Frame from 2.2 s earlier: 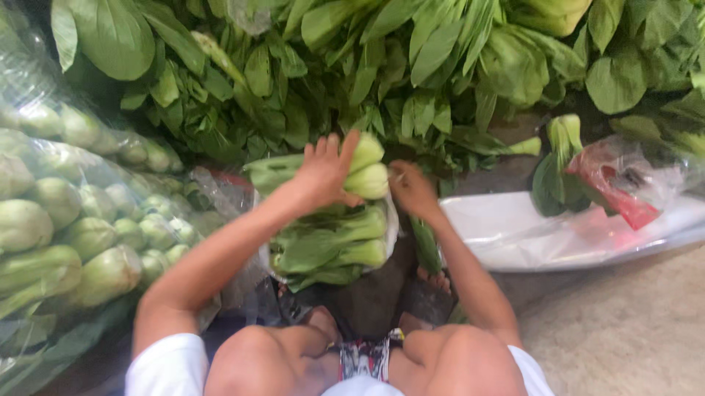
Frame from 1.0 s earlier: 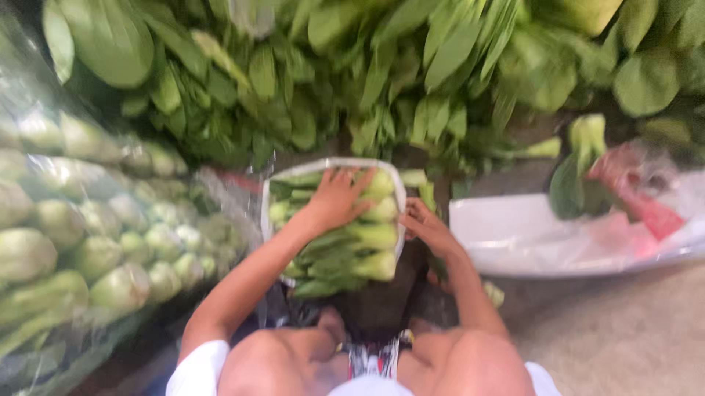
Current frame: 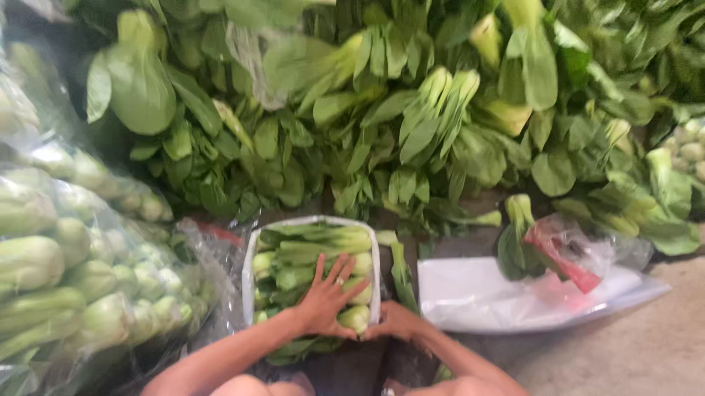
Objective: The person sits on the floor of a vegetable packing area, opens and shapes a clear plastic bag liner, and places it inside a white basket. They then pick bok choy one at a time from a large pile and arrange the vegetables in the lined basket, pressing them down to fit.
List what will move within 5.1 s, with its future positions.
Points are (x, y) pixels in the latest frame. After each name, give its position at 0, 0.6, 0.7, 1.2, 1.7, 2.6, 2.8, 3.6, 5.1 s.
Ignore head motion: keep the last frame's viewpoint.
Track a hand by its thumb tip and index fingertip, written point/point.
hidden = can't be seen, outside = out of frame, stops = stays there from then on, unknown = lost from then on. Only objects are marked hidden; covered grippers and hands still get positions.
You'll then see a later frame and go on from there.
white plastic-lined basket of bok choy: (312, 284) (313, 279) (313, 279) (328, 271) (320, 275) (348, 258) (339, 260) (318, 261) (318, 261)
bok choy head: (443, 374) (443, 374) (443, 374) (443, 374) (449, 392) (384, 247) (400, 212) (481, 114) (328, 257)
bok choy head: (457, 105) (457, 105) (457, 105) (457, 105) (457, 105) (457, 105) (457, 105) (456, 97) (348, 225)
left hand: (355, 338)/(366, 278) (360, 329)/(369, 278) (360, 328)/(369, 277) (388, 291)/(380, 245) (272, 273)/(254, 260) (288, 225)/(284, 224) (280, 224)/(275, 221) (329, 227)/(326, 208) (348, 285)/(350, 260)
right hand: (368, 336)/(360, 324) (366, 325)/(363, 326) (365, 323)/(362, 323) (390, 279)/(393, 275) (451, 372)/(491, 391) (396, 228)/(392, 221) (408, 194)/(410, 185) (455, 116)/(482, 104) (432, 110)/(457, 86)

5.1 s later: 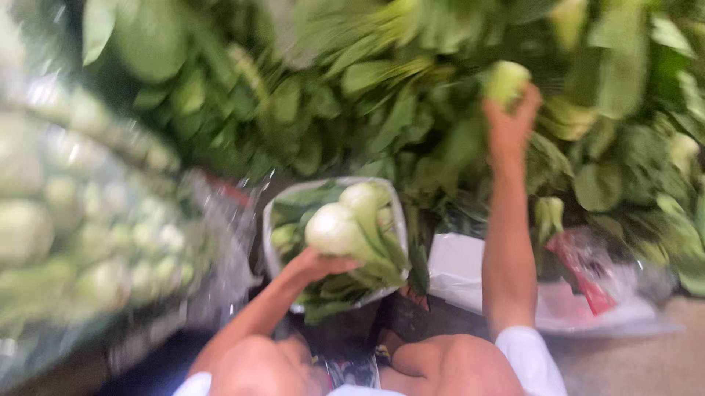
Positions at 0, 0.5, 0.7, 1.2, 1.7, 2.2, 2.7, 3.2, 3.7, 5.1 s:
white plastic-lined basket of bok choy: (336, 242) (336, 242) (336, 242) (354, 224) (351, 235) (341, 251) (321, 261) (322, 260) (336, 249) (336, 249)
bok choy head: (339, 233) (371, 235) (391, 241) (332, 305) (316, 286) (302, 307) (325, 313) (317, 299) stops
bok choy head: (367, 209) (369, 197) (378, 203) (324, 270) (305, 263) (293, 283) (310, 279) stops
bok choy head: (498, 101) (396, 219) (401, 221) (332, 291) (314, 278) (311, 300) hidden hidden hidden hidden
pair of bok choy heads: (549, 225) (549, 225) (549, 225) (549, 225) (549, 225) (549, 225) (549, 225) (546, 247) (537, 239) (411, 192)
left hand: (356, 266)/(362, 240) (333, 260)/(361, 180) (365, 269)/(359, 189) (294, 272)/(285, 265) (289, 294)/(280, 300) (281, 318)/(291, 314) (248, 270)/(257, 280) (259, 228)/(261, 238) (334, 217)/(331, 195) (360, 248)/(346, 161)
right hand: (486, 98)/(523, 74) (373, 271)/(398, 192) (382, 263)/(405, 199) (356, 312)/(335, 267) (328, 301)/(306, 263) (321, 312)/(292, 283) (346, 332)/(338, 283) (539, 226)/(582, 221) (517, 248)/(563, 234) (466, 201)/(492, 174)

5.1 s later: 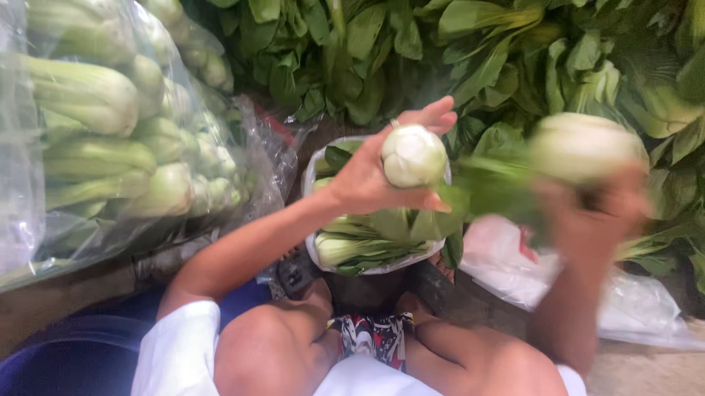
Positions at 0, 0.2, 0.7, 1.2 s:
pair of bok choy heads: (496, 160) (424, 143) (449, 126) (368, 184)
left hand: (436, 207)/(444, 110) (437, 195)/(417, 82) (377, 83)/(397, 78) (333, 153)/(323, 165)
right hand: (545, 180)/(582, 156) (447, 158)/(474, 99) (423, 173)/(459, 76) (341, 222)/(325, 168)

